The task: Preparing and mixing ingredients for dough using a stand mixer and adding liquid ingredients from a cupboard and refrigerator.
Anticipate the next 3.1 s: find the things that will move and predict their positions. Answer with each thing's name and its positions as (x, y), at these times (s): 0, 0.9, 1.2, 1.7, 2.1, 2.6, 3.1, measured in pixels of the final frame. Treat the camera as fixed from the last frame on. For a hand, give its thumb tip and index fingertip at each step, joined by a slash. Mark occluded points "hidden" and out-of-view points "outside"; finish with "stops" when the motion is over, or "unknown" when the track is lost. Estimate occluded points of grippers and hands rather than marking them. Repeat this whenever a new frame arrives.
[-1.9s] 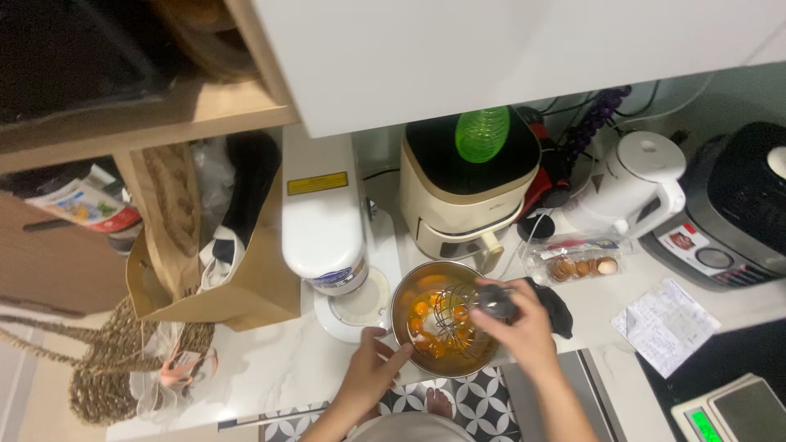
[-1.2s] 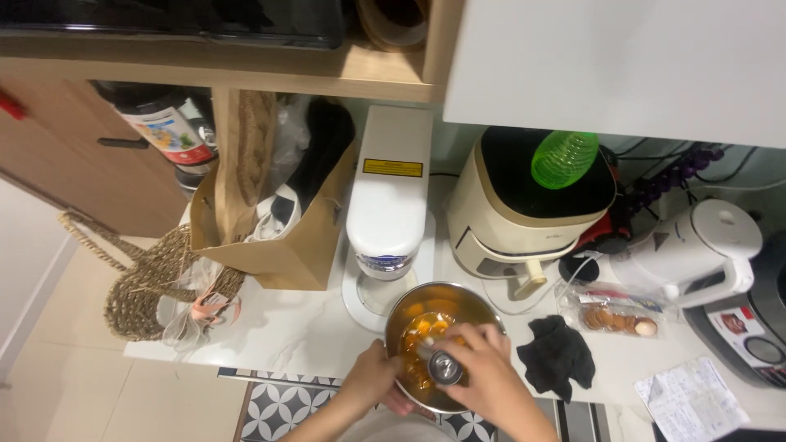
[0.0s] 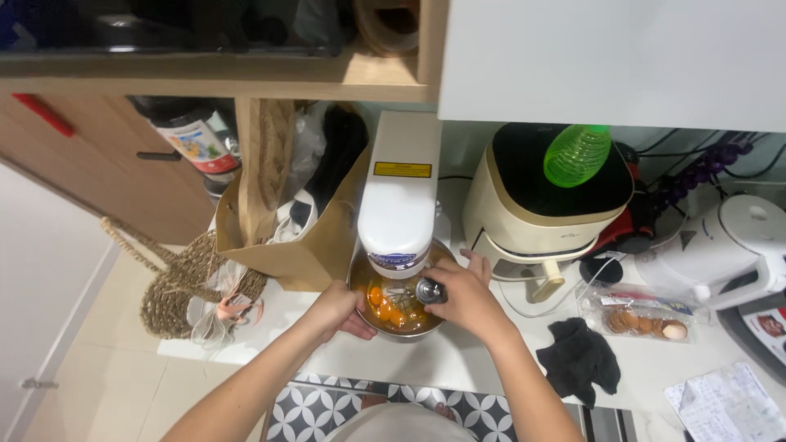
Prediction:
wire whisk attachment: (411, 292) (419, 274) (420, 283) (415, 288) (412, 293) (408, 293) (400, 290)
left hand: (362, 302)/(366, 308) (373, 298)/(376, 295) (358, 280)/(358, 285) (356, 269)/(355, 273) (358, 265)/(360, 267) (353, 245)/(360, 240) (379, 198)/(384, 200)
right hand: (431, 311)/(424, 275) (436, 274)/(422, 236) (433, 287)/(434, 251) (428, 295)/(432, 250) (420, 299)/(432, 275) (398, 301)/(427, 290) (408, 291)/(434, 272)

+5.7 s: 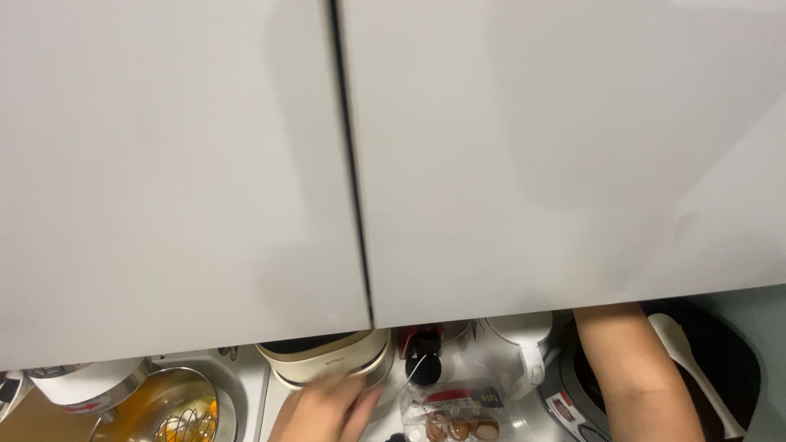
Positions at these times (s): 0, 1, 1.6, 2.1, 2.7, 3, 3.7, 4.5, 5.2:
wire whisk attachment: (188, 428) (188, 428) (188, 428) (188, 428) (198, 439) (198, 438) (168, 438) (173, 424) (163, 431)
left hand: (391, 375)/(377, 371) (495, 281)/(488, 268) outside/(381, 424) outside outside outside outside/(74, 441) outside outside

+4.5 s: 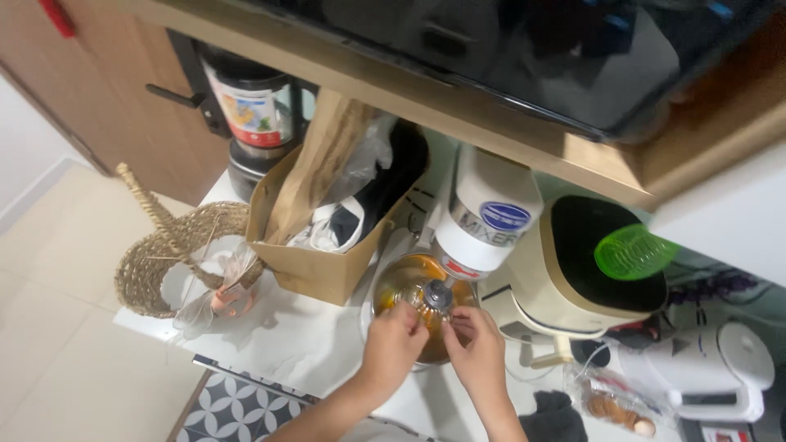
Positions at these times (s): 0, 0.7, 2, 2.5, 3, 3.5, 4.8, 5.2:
wire whisk attachment: (426, 306) (418, 305) (416, 307) (413, 309) (414, 304) (422, 323) (495, 334) (523, 344)
left hand: (422, 325)/(413, 320) (416, 351)/(414, 321) (424, 374)/(422, 317) (437, 404)/(442, 339) (419, 369)/(417, 307) (407, 316)/(415, 292) (418, 278)/(432, 273) (427, 293)/(436, 283)
right hand: (445, 325)/(455, 310) (439, 320)/(470, 296) (429, 317)/(465, 291) (437, 318)/(469, 286) (424, 308)/(443, 289) (424, 317)/(441, 304) (449, 294)/(486, 304) (454, 304)/(481, 298)

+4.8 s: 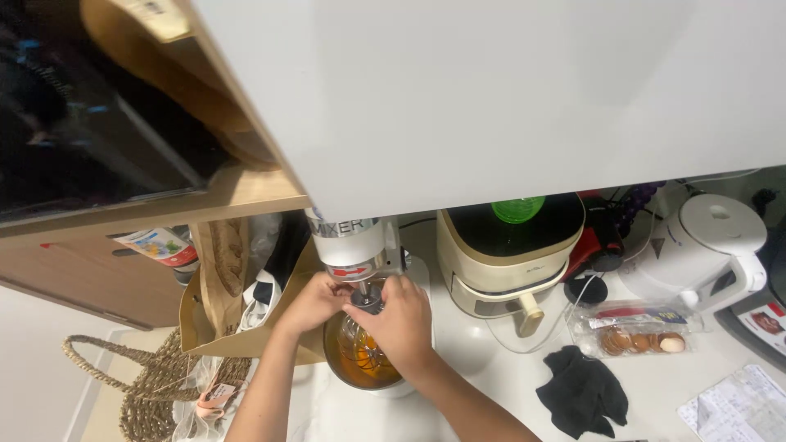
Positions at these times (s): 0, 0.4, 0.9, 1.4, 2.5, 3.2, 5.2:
wire whisk attachment: (366, 331) (372, 333) (378, 343) stops
white stand mixer with tilting head: (349, 239) (349, 239) (349, 239) (362, 240) (357, 259) (356, 269) (357, 272)
left hand: (350, 303)/(359, 291) (354, 314)/(356, 301) (358, 328)/(353, 316) (374, 211)/(353, 191) (371, 294)/(345, 267) (375, 318)/(348, 290) outside
right hand: (349, 309)/(386, 302) (358, 316)/(389, 297) (399, 298)/(394, 282) (418, 388)/(442, 385) (418, 275)/(411, 268) (415, 277)/(410, 269) (410, 266)/(411, 256)

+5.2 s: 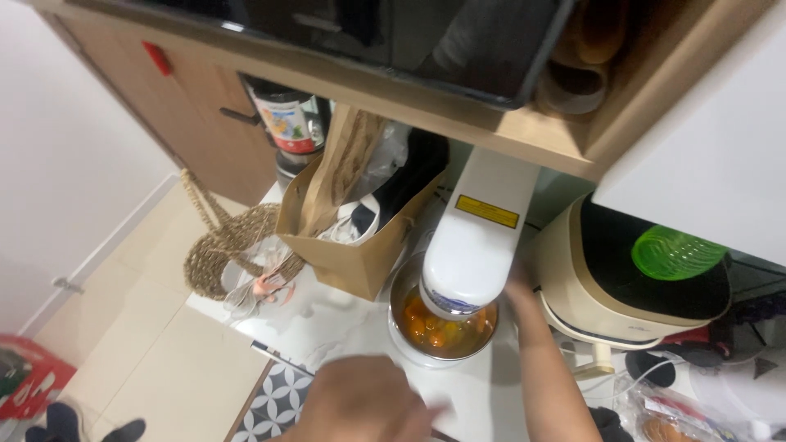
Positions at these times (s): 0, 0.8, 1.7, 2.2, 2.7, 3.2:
white cupboard door: (712, 153) (712, 153) (712, 153) (712, 153) outside hidden
left hand: outside (358, 395)/(351, 361) (358, 396)/(352, 360) unknown
right hand: (486, 256)/(489, 247) (487, 255)/(489, 252) (496, 245)/(485, 257) (519, 285)/(512, 293) outside unknown

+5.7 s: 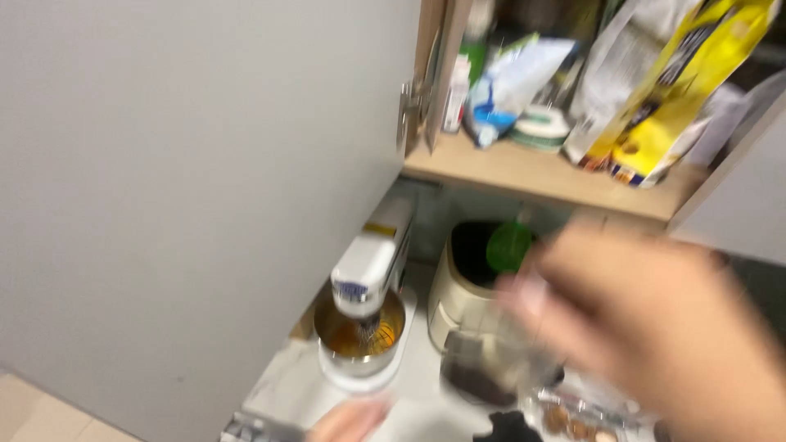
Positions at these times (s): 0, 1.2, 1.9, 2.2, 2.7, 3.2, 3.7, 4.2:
small clear bottle of dark liquid: (494, 354) (396, 415) (387, 408) (390, 398) (399, 395) (380, 325) (374, 308) (375, 303)
small silver bottle cap: hidden hidden (408, 375) (411, 376) (421, 365) (424, 352) (422, 357) (419, 356)
right hand: (515, 298)/(533, 280) (428, 411)/(413, 393) (417, 386)/(409, 368) (426, 392)/(409, 361) (440, 387)/(426, 360) (430, 369)/(430, 337) (428, 373)/(431, 350) (424, 373)/(432, 354)

